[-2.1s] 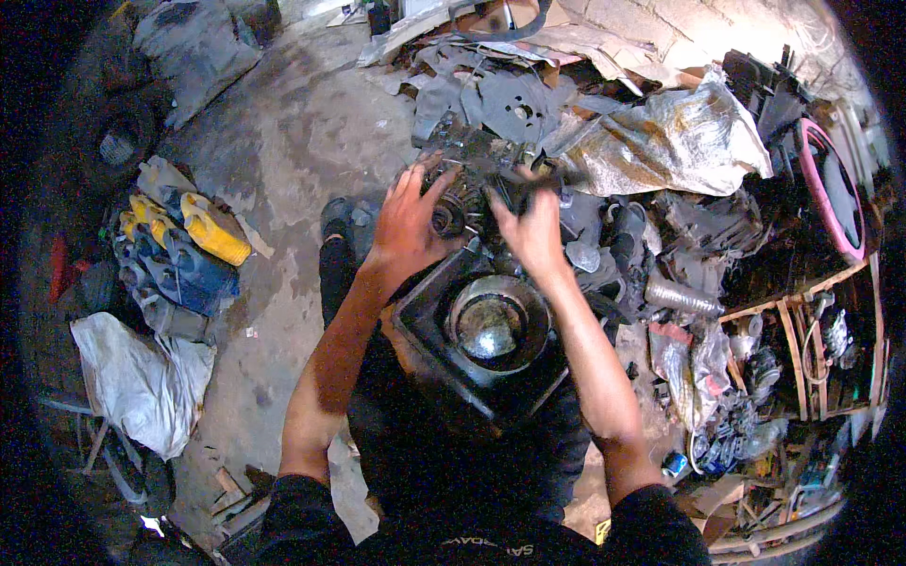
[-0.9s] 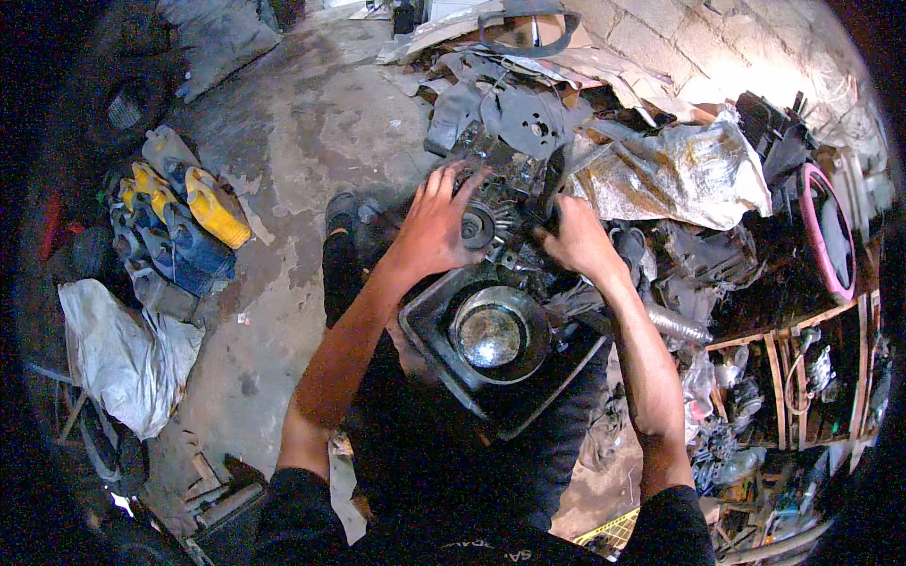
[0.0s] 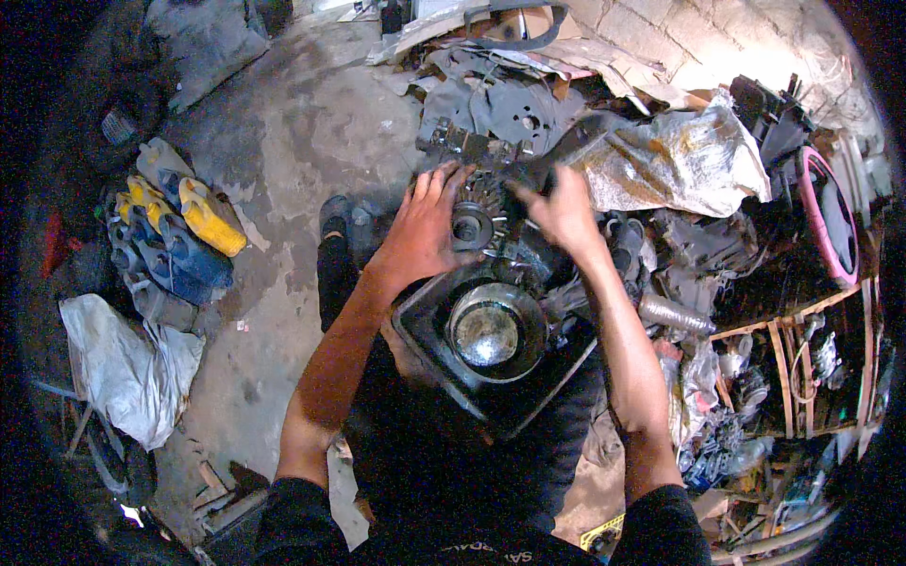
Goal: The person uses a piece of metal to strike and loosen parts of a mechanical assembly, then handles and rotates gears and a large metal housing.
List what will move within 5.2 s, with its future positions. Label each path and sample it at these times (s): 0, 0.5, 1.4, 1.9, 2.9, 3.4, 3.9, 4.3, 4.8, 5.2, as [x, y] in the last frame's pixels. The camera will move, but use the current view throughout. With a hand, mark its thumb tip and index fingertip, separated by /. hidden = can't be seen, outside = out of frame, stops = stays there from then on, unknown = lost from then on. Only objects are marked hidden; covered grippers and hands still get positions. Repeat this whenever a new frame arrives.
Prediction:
dark-handled paintbrush: [545, 161] [546, 176] [587, 149] [530, 154] [523, 166] [536, 164] [530, 161] [549, 174] [559, 180] [532, 164]
left hand: [477, 253]/[469, 166] [480, 244]/[466, 163] [455, 176]/[477, 172] [453, 174]/[469, 171] [467, 173]/[483, 176] [472, 174]/[485, 172] [467, 174]/[477, 173] [460, 186]/[475, 169] [475, 171]/[481, 169] [467, 185]/[475, 173]
right hand: [523, 186]/[537, 164] [519, 200]/[525, 175] [543, 170]/[561, 156] [508, 184]/[525, 165] [517, 192]/[531, 175] [519, 192]/[541, 185] [511, 187]/[532, 176] [522, 197]/[540, 186] [532, 210]/[547, 191] [513, 195]/[524, 166]

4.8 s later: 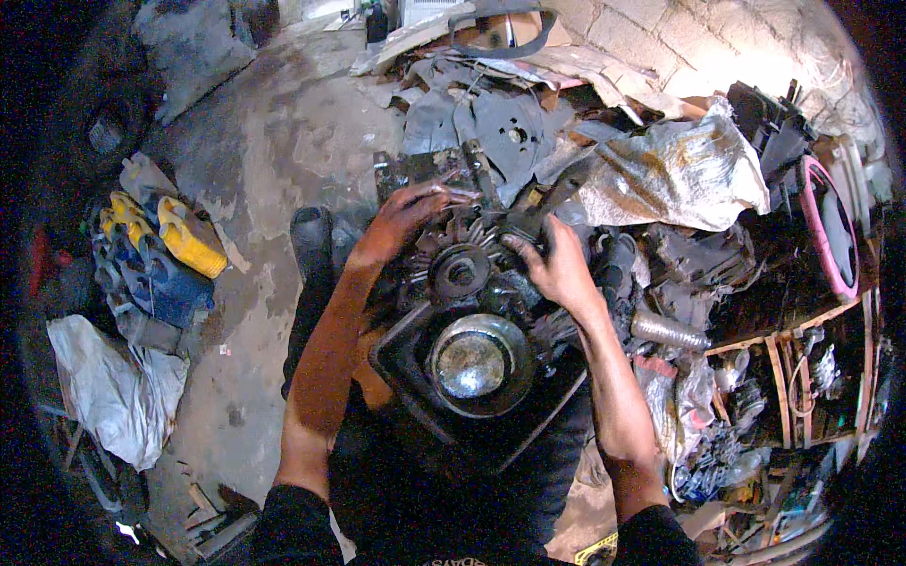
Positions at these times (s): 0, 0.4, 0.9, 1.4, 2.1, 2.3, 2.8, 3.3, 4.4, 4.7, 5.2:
dark-handled paintbrush: [542, 207] [511, 191] [457, 171] [508, 187] [470, 150] [516, 191] [550, 225] [463, 175] [417, 203] [433, 178] [441, 192]
left hand: [447, 201]/[454, 196] [439, 216]/[449, 200] [426, 215]/[438, 203] [434, 202]/[448, 200] [425, 217]/[439, 198] [431, 221]/[444, 201] [446, 206]/[455, 199] [429, 221]/[440, 199] [415, 186]/[435, 196] [431, 193]/[440, 192] [437, 178]/[453, 188]
right hand: [512, 242]/[529, 220] [490, 227]/[502, 194] [474, 216]/[482, 171] [484, 226]/[499, 185] [468, 206]/[482, 161] [483, 224]/[495, 192] [521, 246]/[536, 232] [471, 210]/[482, 176] [444, 226]/[430, 184] [454, 220]/[448, 181] [471, 216]/[471, 173]

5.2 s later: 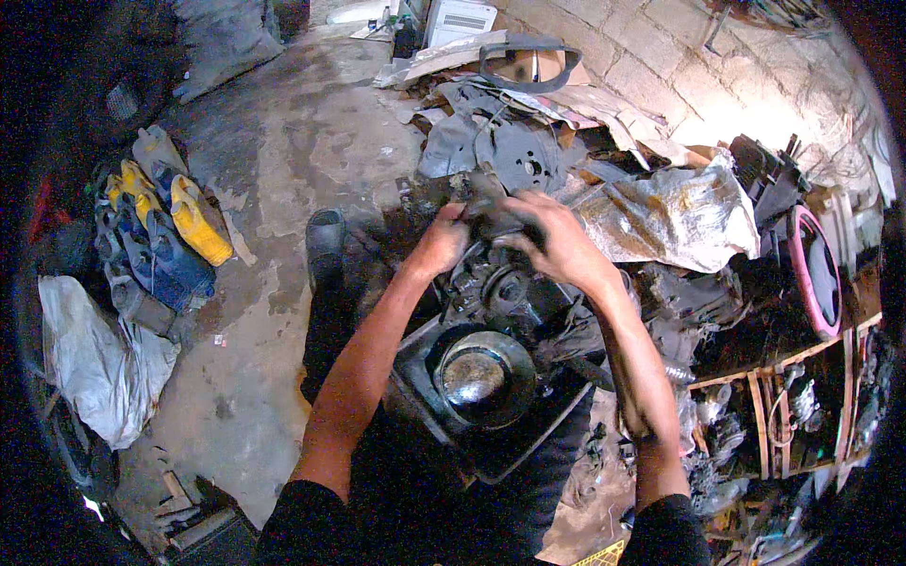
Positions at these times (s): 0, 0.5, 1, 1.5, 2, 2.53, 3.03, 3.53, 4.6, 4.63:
dark-handled paintbrush: [488, 212] [485, 221] [475, 224] [513, 221] [519, 188] [513, 190] [479, 226] [477, 256] [459, 270] [456, 290]
alternator with fan and pulley: [490, 277] [488, 275] [488, 283] [498, 277] [497, 270] [492, 265] [482, 272] [485, 262] [491, 257] [491, 257]
left hand: [481, 199]/[490, 210] [464, 218]/[472, 203] [456, 223]/[458, 205] [493, 267]/[488, 218] [500, 314]/[500, 217] [499, 295]/[489, 213] [490, 315]/[492, 232] [482, 294]/[491, 230] [483, 314]/[483, 235] [483, 314]/[483, 236]
right hand: [513, 237]/[517, 199] [504, 246]/[490, 207] [500, 243]/[490, 204] [507, 240]/[531, 191] [499, 194]/[505, 186] [486, 209]/[488, 200] [480, 236]/[473, 208] [465, 270]/[463, 239] [461, 274]/[460, 254] [460, 289]/[457, 266]

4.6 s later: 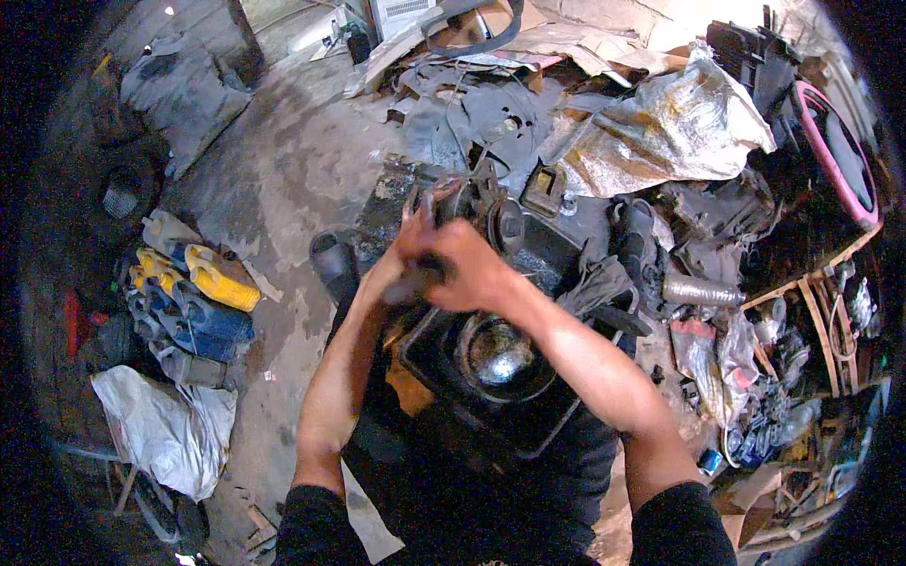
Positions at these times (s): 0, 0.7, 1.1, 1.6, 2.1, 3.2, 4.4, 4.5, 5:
dark-handled paintbrush: [422, 275] [488, 126] [383, 249] [436, 190] [471, 133] [462, 111] [453, 139] [476, 97] [448, 161]
left hand: [468, 288]/[456, 210] [469, 289]/[455, 186] [456, 295]/[446, 206] [463, 284]/[455, 212] [470, 286]/[457, 188] [481, 286]/[450, 182] [477, 284]/[447, 183] [480, 285]/[451, 176] [473, 282]/[458, 188]
right hand: [426, 272]/[415, 250] [457, 133]/[462, 150] [395, 240]/[398, 222] [413, 207]/[421, 200] [437, 154]/[448, 160] [436, 135]/[449, 135] [439, 163]/[450, 166] [454, 121]/[466, 139] [433, 181]/[436, 178]

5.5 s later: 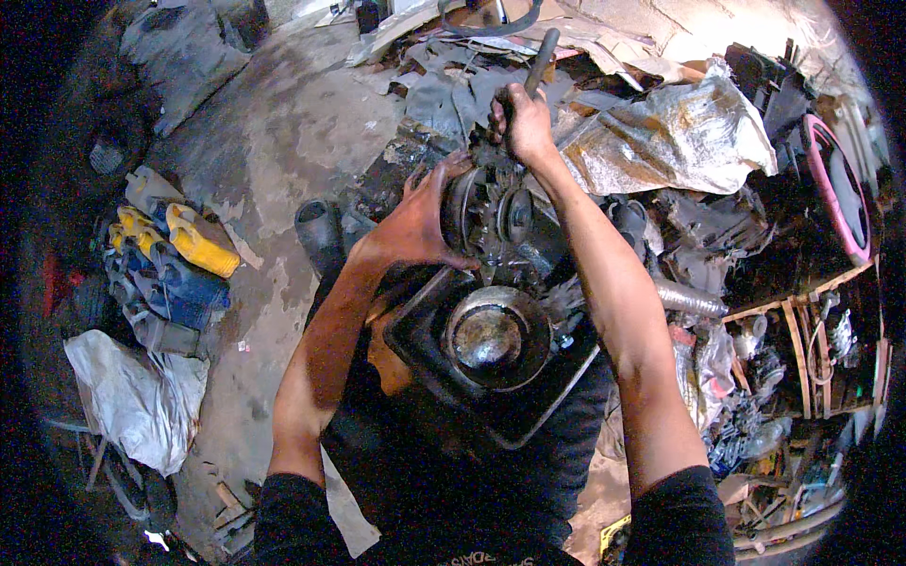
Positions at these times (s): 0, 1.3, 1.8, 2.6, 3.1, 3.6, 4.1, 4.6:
dark-handled paintbrush: [529, 88] [497, 188] [521, 152] [544, 141] [573, 158] [550, 190] [542, 187] [549, 230]
alternator with fan and pulley: [481, 212] [462, 217] [474, 219] [475, 222] [458, 224] [459, 223] [452, 222] [451, 224]
left hand: [476, 268]/[462, 154] [477, 272]/[469, 168] [476, 272]/[466, 162] [452, 257]/[460, 168] [414, 243]/[435, 172] [482, 232]/[481, 167] [455, 200]/[450, 185] [506, 270]/[508, 200]
right hand: [510, 81]/[499, 103] [466, 192]/[457, 173] [484, 155]/[468, 146] [562, 108]/[545, 116] [592, 124]/[559, 126] [559, 172]/[548, 160] [540, 204]/[528, 158] [521, 228]/[526, 203]

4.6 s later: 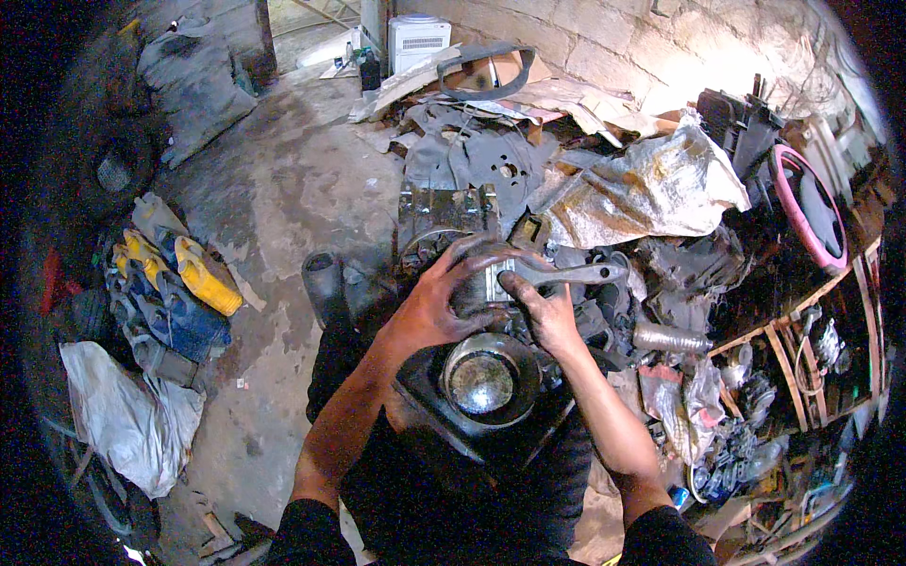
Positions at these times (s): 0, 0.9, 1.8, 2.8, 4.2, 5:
dark-handled paintbrush: [531, 277] [561, 311] [525, 274] [527, 244] [525, 345] [533, 244]
alternator with fan and pulley: [450, 273] [452, 275] [451, 275] [453, 276] [451, 240] [439, 236]
left hand: [496, 310]/[496, 253] [438, 270]/[443, 258] [429, 234]/[439, 223] [432, 232]/[435, 211] [445, 221]/[422, 193] [417, 220]/[393, 226]
right hand: [507, 277]/[511, 256] [535, 305]/[537, 285] [506, 274]/[506, 249] [511, 254]/[507, 228] [507, 339]/[509, 325] [521, 226]/[523, 219]

